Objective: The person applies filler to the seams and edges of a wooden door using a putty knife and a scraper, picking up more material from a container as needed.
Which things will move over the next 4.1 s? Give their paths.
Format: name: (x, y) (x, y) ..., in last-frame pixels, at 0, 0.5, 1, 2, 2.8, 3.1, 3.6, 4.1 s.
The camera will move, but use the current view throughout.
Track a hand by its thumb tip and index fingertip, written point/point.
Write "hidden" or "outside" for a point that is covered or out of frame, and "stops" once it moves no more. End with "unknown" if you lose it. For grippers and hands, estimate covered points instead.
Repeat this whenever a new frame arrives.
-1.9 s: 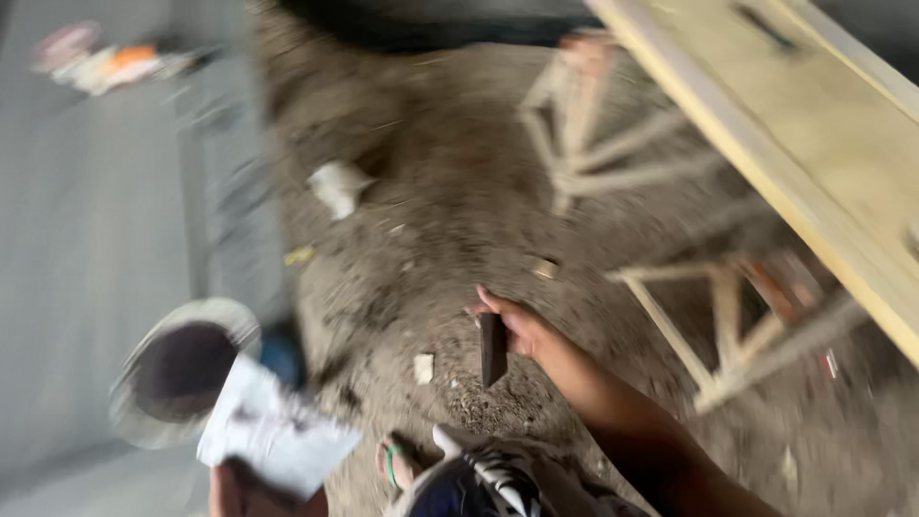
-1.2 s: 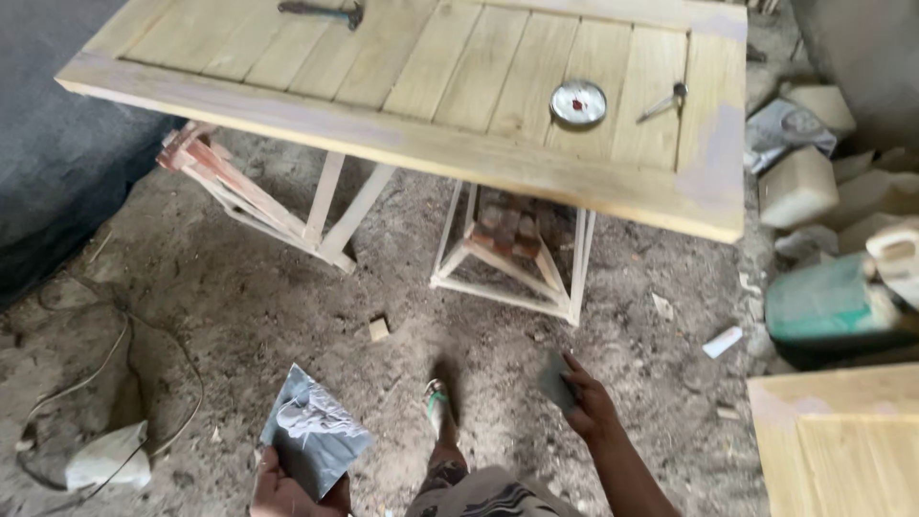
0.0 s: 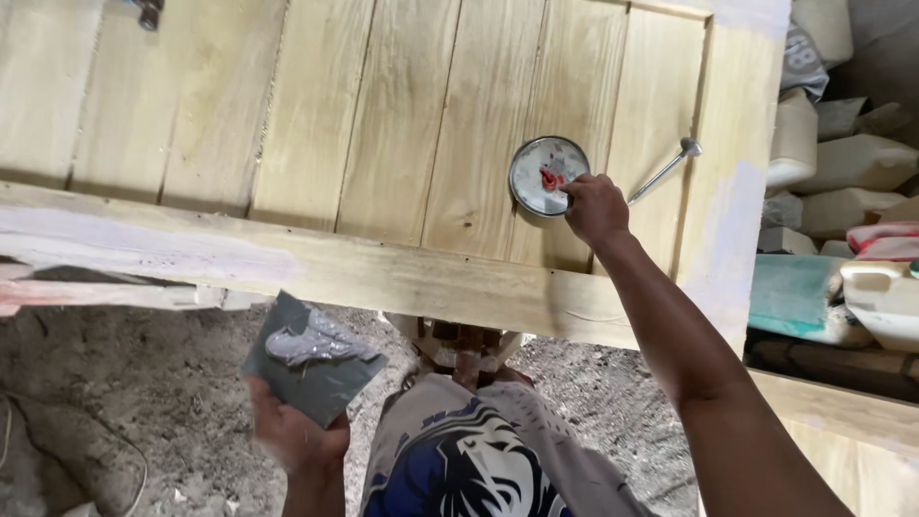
large metal scraper plate with filler: (313, 359) (349, 311) (353, 312) (288, 321) (300, 321) (285, 324) (286, 327) (288, 317)
small metal putty scraper: (564, 191) (560, 191) (409, 332) (326, 343) (354, 342) (364, 320) (326, 372) (293, 369)
left hand: (250, 378)/(272, 334) (284, 323)/(316, 288) (341, 359)/(343, 324) (291, 371)/(267, 326) (301, 367)/(289, 322) (292, 374)/(282, 325) (292, 379)/(279, 353) (297, 371)/(304, 338)
right hand: (571, 197)/(559, 188) (570, 200)/(557, 192) (417, 336)/(402, 321) (335, 369)/(305, 355) (361, 361)/(330, 345) (370, 340)/(342, 323) (349, 379)/(320, 367) (313, 403)/(283, 390)

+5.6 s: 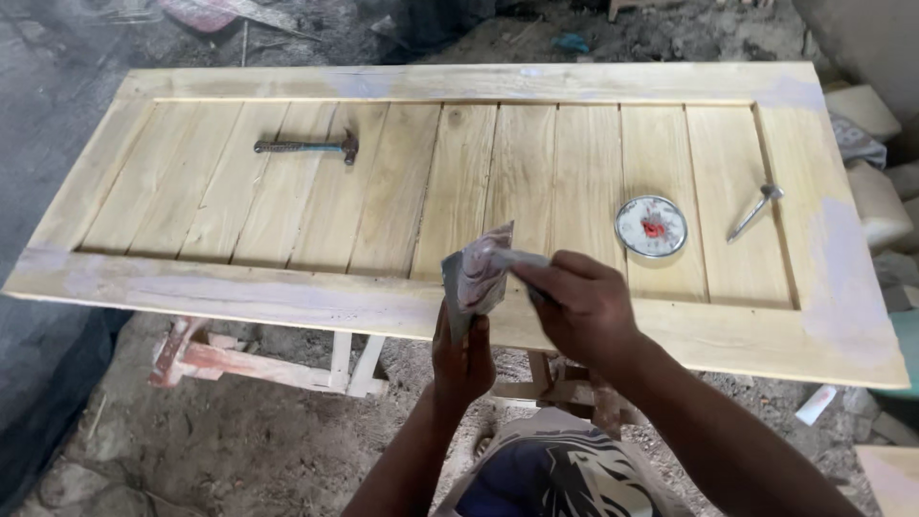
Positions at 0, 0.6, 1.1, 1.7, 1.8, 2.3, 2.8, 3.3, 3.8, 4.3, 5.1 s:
large metal scraper plate with filler: (475, 280) (465, 276) (445, 280) (442, 288) (446, 293) (446, 280) (450, 298) (496, 302) (505, 261) (480, 235) (508, 294)
small metal putty scraper: (526, 267) (515, 260) (511, 304) (476, 294) (498, 300) (547, 276) (557, 264) (577, 308) (540, 341) (541, 307) (571, 262)
left hand: (478, 326)/(473, 300) (470, 322)/(469, 295) (450, 318)/(449, 285) (438, 333)/(450, 323) (435, 334)/(447, 336) (399, 303)/(409, 291) (394, 305)/(415, 280) (434, 289)/(461, 273) (439, 255)/(482, 239) (425, 247)/(457, 225) (477, 307)/(498, 276)
right hand: (519, 297)/(506, 280) (516, 289)/(499, 274) (502, 322)/(488, 302) (486, 321)/(468, 302) (494, 317)/(474, 300) (525, 288)/(517, 269) (562, 259)/(558, 251) (546, 272)/(547, 250) (547, 346)/(533, 330) (541, 338)/(535, 328) (563, 254)/(577, 257)

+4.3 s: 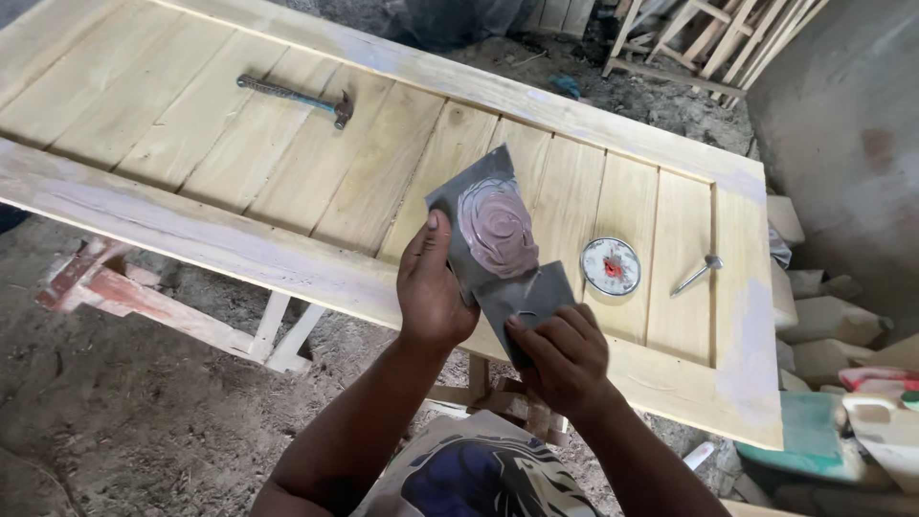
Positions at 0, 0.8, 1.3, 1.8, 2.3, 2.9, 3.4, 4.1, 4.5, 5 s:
large metal scraper plate with filler: (484, 224) (494, 288) (472, 335) (474, 378) (435, 329) (600, 347) (729, 374) (650, 424) (676, 391) (715, 410)
small metal putty scraper: (526, 307) (583, 268) (491, 271) (546, 316) (552, 323) (685, 409) (733, 423) outside (867, 515) (879, 513)
left hand: (427, 220)/(464, 208) (463, 292)/(487, 269) (435, 309)/(454, 291) (433, 347)/(449, 331) (391, 318)/(403, 298) (567, 347)/(566, 330) (710, 393)/(706, 346) (630, 388)/(658, 389) (691, 372)/(701, 380) (729, 383)/(735, 384)
right hand: (517, 336)/(517, 325) (577, 259)/(592, 264) (488, 233)/(482, 207) (572, 244)/(501, 237) (570, 317)/(558, 300) (675, 419)/(667, 397) (720, 461)/(734, 438) outside outside outside

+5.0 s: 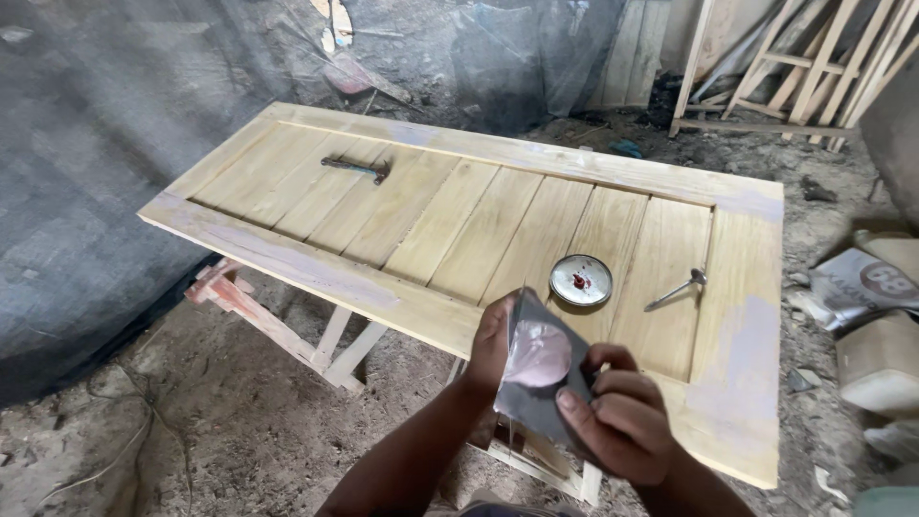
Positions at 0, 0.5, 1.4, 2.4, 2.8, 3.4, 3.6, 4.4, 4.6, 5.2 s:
large metal scraper plate with filler: (511, 333) (537, 376) (575, 390) (375, 300) (280, 314) (290, 311) (289, 313) (297, 306) (306, 303) (342, 290)
small metal putty scraper: (550, 373) (640, 334) (626, 355) (445, 337) (406, 286) (417, 300) (410, 293) (468, 315) (473, 319) (454, 337)
left hand: (513, 306)/(539, 317) (502, 343)/(525, 331) (538, 362)/(551, 351) (350, 294)/(361, 294) (257, 311)/(265, 312) (271, 307)/(281, 304) (269, 309)/(280, 307) (274, 300)/(285, 299) (285, 294)/(297, 293) (320, 280)/(332, 279)
right hand: (549, 400)/(559, 400) (677, 318)/(682, 267) (628, 295)/(595, 281) (445, 338)/(440, 328) (404, 285)/(406, 285) (416, 304)/(413, 300) (413, 300)/(411, 291) (472, 322)/(467, 311) (463, 332)/(460, 315) (460, 346)/(455, 328)

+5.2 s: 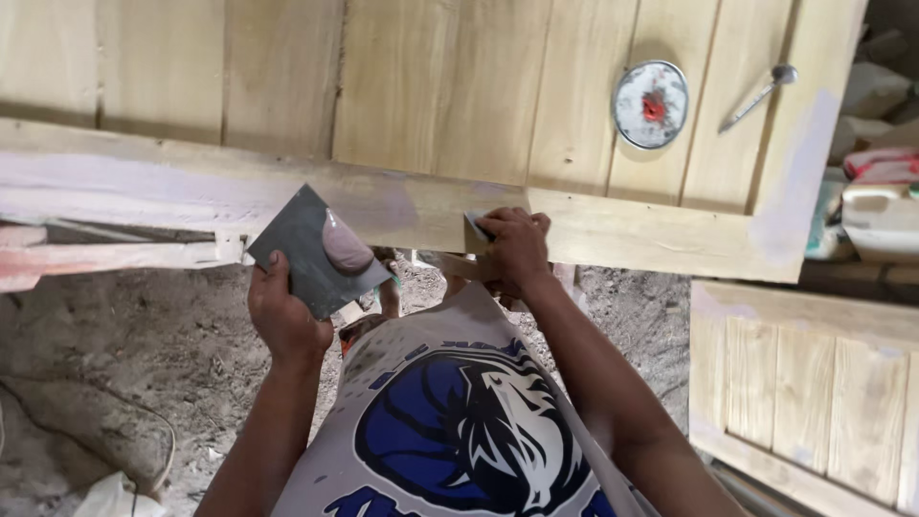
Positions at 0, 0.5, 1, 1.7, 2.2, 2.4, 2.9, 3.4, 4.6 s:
large metal scraper plate with filler: (319, 251) (350, 228) (384, 225) (358, 240) (361, 247) (362, 242) (393, 211) (438, 193) (555, 235)
small metal putty scraper: (480, 228) (571, 216) (565, 217) (557, 219) (565, 216) (575, 220) (521, 215) (563, 275) (650, 217)
left hand: (272, 254)/(280, 234) (306, 222)/(319, 202) (345, 213)/(359, 199) (317, 229)/(330, 209) (321, 237)/(339, 225) (320, 232)/(340, 222) (353, 206)/(368, 187) (400, 180)/(416, 158) (535, 238)/(529, 212)
right hand: (492, 239)/(476, 215) (561, 240)/(554, 213) (552, 239)/(547, 214) (573, 237)/(552, 217) (558, 243)/(546, 217) (579, 235)/(563, 214) (526, 235)/(530, 214) (565, 294)/(549, 273) (639, 233)/(628, 215)

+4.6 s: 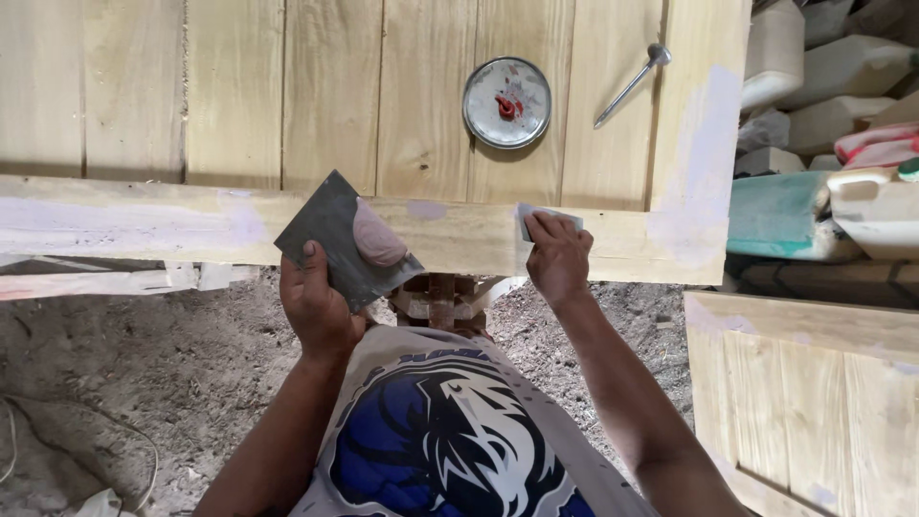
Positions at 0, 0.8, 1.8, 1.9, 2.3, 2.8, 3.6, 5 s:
large metal scraper plate with filler: (347, 241) (388, 249) (351, 275) (350, 285) (342, 268) (431, 275) (446, 349) (498, 321)
small metal putty scraper: (546, 223) (616, 234) (597, 215) (554, 229) (428, 322) (494, 336) (625, 254) (678, 246)
left hand: (310, 245)/(318, 220) (354, 246)/(363, 222) (311, 273)/(325, 248) (310, 277)/(325, 254) (311, 270)/(327, 251) (408, 271)/(423, 250) (420, 352)/(422, 327) (493, 334)/(476, 306)
right hand: (536, 240)/(523, 221) (602, 254)/(594, 233) (596, 237)/(587, 216) (557, 238)/(549, 219) (441, 344)/(429, 311) (492, 355)/(465, 342) (626, 272)/(605, 252) (686, 255)/(662, 250)

